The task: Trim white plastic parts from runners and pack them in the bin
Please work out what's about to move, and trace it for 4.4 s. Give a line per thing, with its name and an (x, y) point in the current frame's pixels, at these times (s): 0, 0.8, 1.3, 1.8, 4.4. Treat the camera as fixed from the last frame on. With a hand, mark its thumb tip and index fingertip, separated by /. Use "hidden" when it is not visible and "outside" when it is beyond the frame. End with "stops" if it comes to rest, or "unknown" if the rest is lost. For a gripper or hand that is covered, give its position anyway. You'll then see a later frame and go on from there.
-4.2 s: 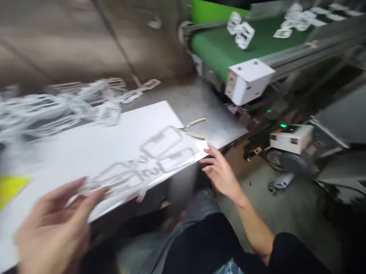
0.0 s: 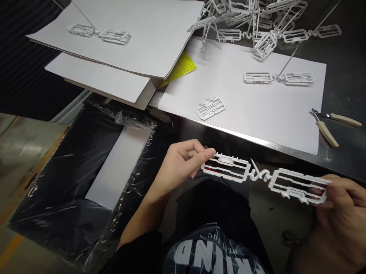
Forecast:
white two-frame molding on runner: (261, 176) (258, 170) (259, 171) (256, 163) (268, 148)
left hand: (215, 149)/(203, 165) (220, 164)/(216, 143) (226, 181)/(232, 174) (227, 183)/(230, 169) (235, 178)/(219, 135)

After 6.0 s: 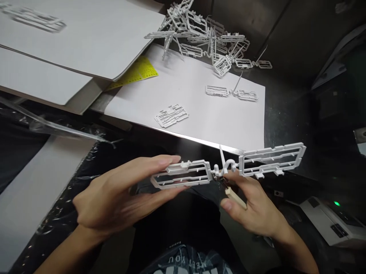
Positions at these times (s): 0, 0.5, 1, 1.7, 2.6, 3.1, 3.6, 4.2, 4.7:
beige-handled cutters: (232, 193) (238, 196) (238, 198) (235, 191) (224, 141) (219, 109) (256, 112) (233, 147) (235, 148)
white two-frame molding on runner: (225, 167) (232, 174) (233, 177) (228, 171) (205, 123) (208, 105) (205, 125) (207, 129) (209, 132)
white plastic frame part: hidden hidden hidden hidden (186, 128) (166, 111) (157, 110) stops
left hand: (176, 180)/(173, 157) (180, 187)/(177, 168) (179, 185)/(173, 171) (185, 182)/(172, 168) (190, 136)/(178, 116) (173, 118)/(158, 98) (199, 134)/(201, 112) (196, 137)/(207, 113) (201, 138)/(209, 115)
right hand: (218, 202)/(211, 175) (220, 202)/(216, 177) (221, 202)/(219, 180) (219, 195)/(217, 175) (220, 148)/(219, 154) (204, 116)/(216, 110) (238, 123)/(237, 120) (224, 149)/(222, 139) (225, 149)/(224, 139)

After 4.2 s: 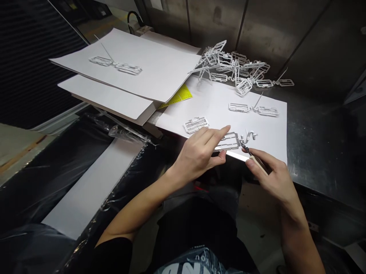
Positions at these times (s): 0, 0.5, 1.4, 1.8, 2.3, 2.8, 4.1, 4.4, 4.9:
beige-handled cutters: (253, 158) (255, 159) (276, 140) stops
white two-frame molding on runner: (232, 141) (233, 143) (204, 124) (197, 126) stops
white two-frame molding on runner: hidden hidden outside outside outside (358, 85) (244, 172) (243, 172) (237, 172)
left hand: (222, 147)/(232, 128) (225, 148)/(234, 130) (203, 131)/(200, 114) (215, 141)/(217, 124) (224, 150)/(228, 138) (206, 163)/(205, 145) (199, 154)/(205, 146) (198, 153)/(203, 146) (198, 149)/(193, 167)
right hand: (245, 159)/(243, 150) (246, 158)/(245, 150) (237, 114)/(236, 105) (290, 119)/(283, 119) unknown

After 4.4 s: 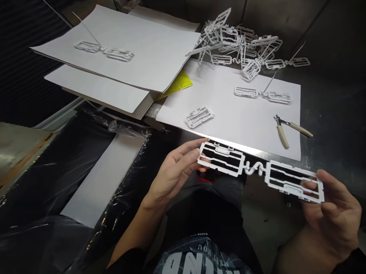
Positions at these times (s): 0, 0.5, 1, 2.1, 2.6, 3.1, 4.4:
beige-handled cutters: (287, 129) (287, 129) (287, 129) (274, 155) (256, 158) (259, 159) (256, 127)
white two-frame molding on runner: (255, 168) (248, 168) (249, 168) (210, 110) (249, 136) (254, 139) (240, 115)
left hand: (203, 149)/(209, 141) (203, 144)/(199, 163) (215, 165)/(208, 143) (208, 148)/(201, 132) (224, 157)/(224, 134) (229, 159)/(232, 137) (215, 137)/(208, 110)
right hand: (318, 199)/(318, 174) (294, 177)/(294, 180) (294, 165)/(296, 180) (270, 163)/(265, 158) (249, 160)/(244, 165) (250, 160)/(245, 165) (241, 130)/(245, 129)

